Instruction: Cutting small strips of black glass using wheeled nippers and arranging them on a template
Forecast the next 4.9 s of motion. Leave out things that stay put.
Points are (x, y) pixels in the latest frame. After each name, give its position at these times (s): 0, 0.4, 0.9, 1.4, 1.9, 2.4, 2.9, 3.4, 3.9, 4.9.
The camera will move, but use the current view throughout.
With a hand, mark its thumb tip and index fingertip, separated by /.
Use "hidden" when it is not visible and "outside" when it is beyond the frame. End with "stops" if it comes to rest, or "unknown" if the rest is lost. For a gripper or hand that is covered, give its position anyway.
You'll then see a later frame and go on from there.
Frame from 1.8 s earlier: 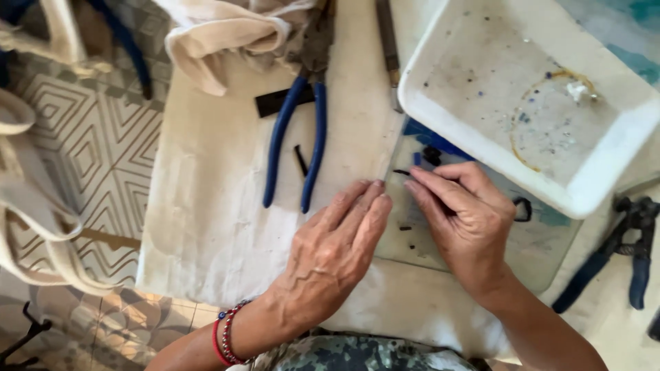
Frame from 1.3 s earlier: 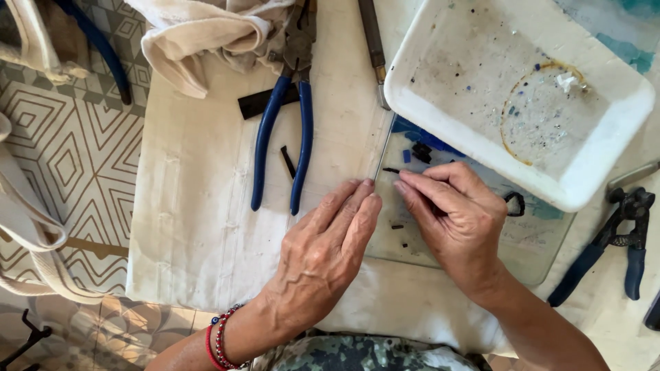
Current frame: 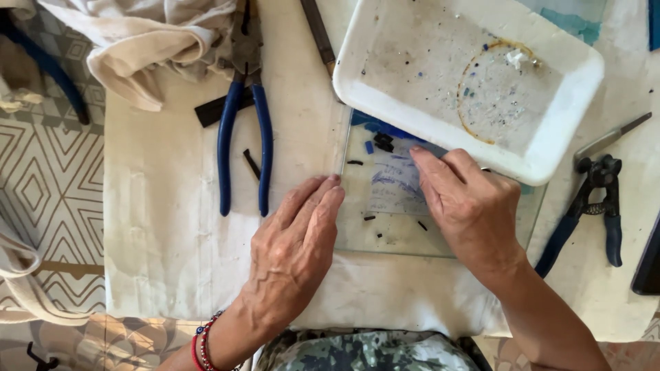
small black glass piece: hidden (388, 186) (380, 215) (381, 220) (378, 217) (386, 196) (373, 164) stops
left hand: (320, 209)/(339, 190) (350, 217)/(351, 199) (371, 228)/(379, 220) (364, 231)/(380, 216) (363, 232)/(379, 217) (335, 212)/(343, 187) (309, 204)/(314, 189) (316, 204)/(323, 191) stops
right hand: (418, 154)/(416, 154) (393, 190)/(396, 184) (382, 219)/(376, 218) (381, 228)/(389, 217) (377, 229)/(383, 222) (388, 202)/(391, 198) (378, 167)/(378, 163) stops

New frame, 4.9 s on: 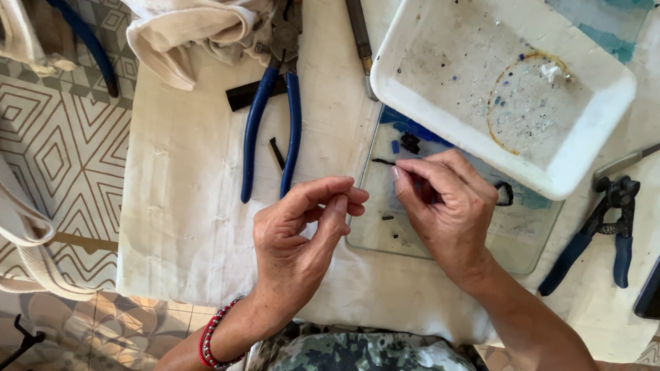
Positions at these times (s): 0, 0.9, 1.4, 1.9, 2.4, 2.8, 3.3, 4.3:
small black glass piece: (388, 217) (388, 217) (388, 217) (411, 173) (400, 166) (401, 167) (408, 165) (398, 215)
left hand: (342, 200)/(350, 187) (338, 198)/(346, 186) (323, 195)/(329, 178) (334, 200)/(346, 189) (336, 201)/(351, 191) (338, 200)/(353, 191) (338, 198)/(351, 187) (386, 224)/(393, 209)
right hand: (399, 165)/(398, 162) (400, 170)/(403, 166) (394, 228)/(393, 209) (416, 179)/(417, 169) (411, 169)/(411, 161) (411, 168)/(411, 160) (416, 176)/(422, 160) (405, 219)/(405, 210)

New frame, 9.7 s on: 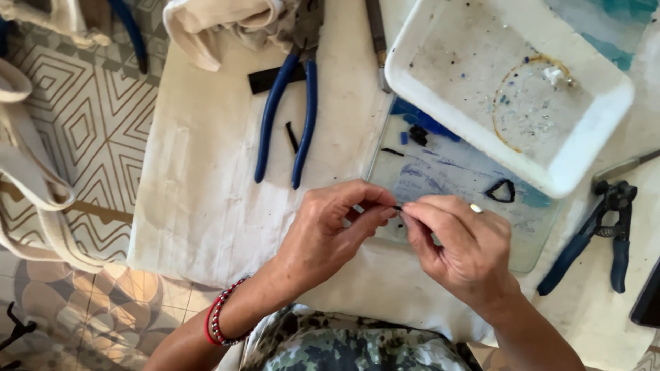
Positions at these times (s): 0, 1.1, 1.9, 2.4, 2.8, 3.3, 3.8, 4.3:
small black glass piece: (398, 208) (409, 160) stops
left hand: (392, 211)/(392, 206) (390, 201)/(396, 188) (388, 188)/(404, 185) (386, 188)/(403, 184) (388, 188)/(402, 185) (386, 189)/(401, 185) (391, 193)/(405, 187) (389, 193)/(401, 187)
right hand: (407, 215)/(409, 207) (418, 160)/(423, 154) (419, 159)/(424, 155) (420, 160)/(422, 155) (419, 161)/(422, 155) (420, 160)/(421, 154) (519, 168)/(512, 163) (446, 239)/(457, 218)

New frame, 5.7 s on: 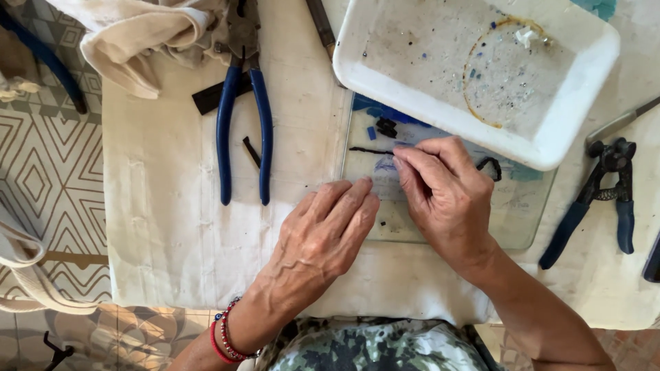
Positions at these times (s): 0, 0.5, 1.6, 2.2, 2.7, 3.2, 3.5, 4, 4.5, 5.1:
left hand: (359, 207)/(372, 197) (360, 208)/(371, 197) (371, 202)/(377, 200) (372, 217)/(377, 218) (335, 220)/(322, 215) (199, 234)/(167, 235) (215, 199)/(213, 185) (392, 220)/(401, 216) (386, 193)/(394, 194) (226, 149)/(232, 130)
right hand: (397, 155)/(399, 146) (398, 156)/(400, 146) (442, 206)/(438, 216) (427, 230)/(425, 239) (428, 265)/(456, 278) (476, 270)/(477, 261) (455, 267)/(463, 260) (446, 202)/(457, 225) (438, 180)/(442, 202) (427, 203)/(417, 215)

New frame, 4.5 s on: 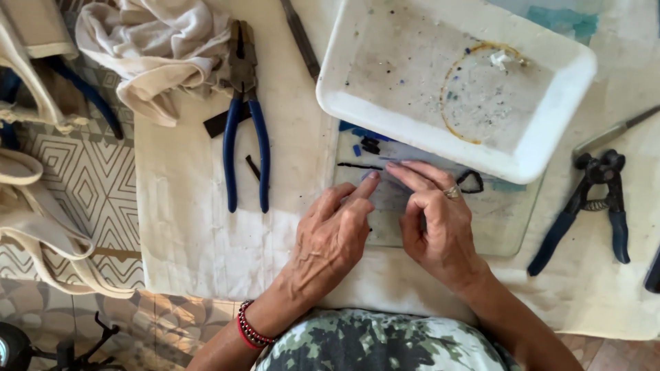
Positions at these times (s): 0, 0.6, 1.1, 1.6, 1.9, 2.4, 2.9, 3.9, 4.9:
blue-handled pliers: (244, 96) (244, 96) (244, 96) (244, 96) (245, 94) (245, 32) (249, 7) stops
wheeled glass nippers: (597, 192) (597, 192) (597, 192) (597, 192) (595, 198) (629, 231) (439, 288) (314, 209) (288, 230)
long thin black glass strip: (253, 167) (253, 167) (253, 167) (253, 167) (253, 167) (253, 167) (253, 167) (251, 177) (236, 205)
left hand: (361, 207)/(367, 208) (224, 171)/(227, 156) (249, 197)/(244, 197) (251, 201)/(253, 169) (226, 180)/(213, 136) (245, 132)/(232, 90) (223, 136)/(238, 129) (240, 202)/(238, 191) (233, 217)/(185, 229)
right hand: (407, 196)/(411, 215) (398, 216)/(389, 226) (402, 243)/(393, 244) (528, 237)/(599, 218) (540, 249)/(638, 225) (565, 287)/(573, 246) (409, 356)/(386, 329) (328, 292)/(314, 271) (317, 305)/(300, 290)

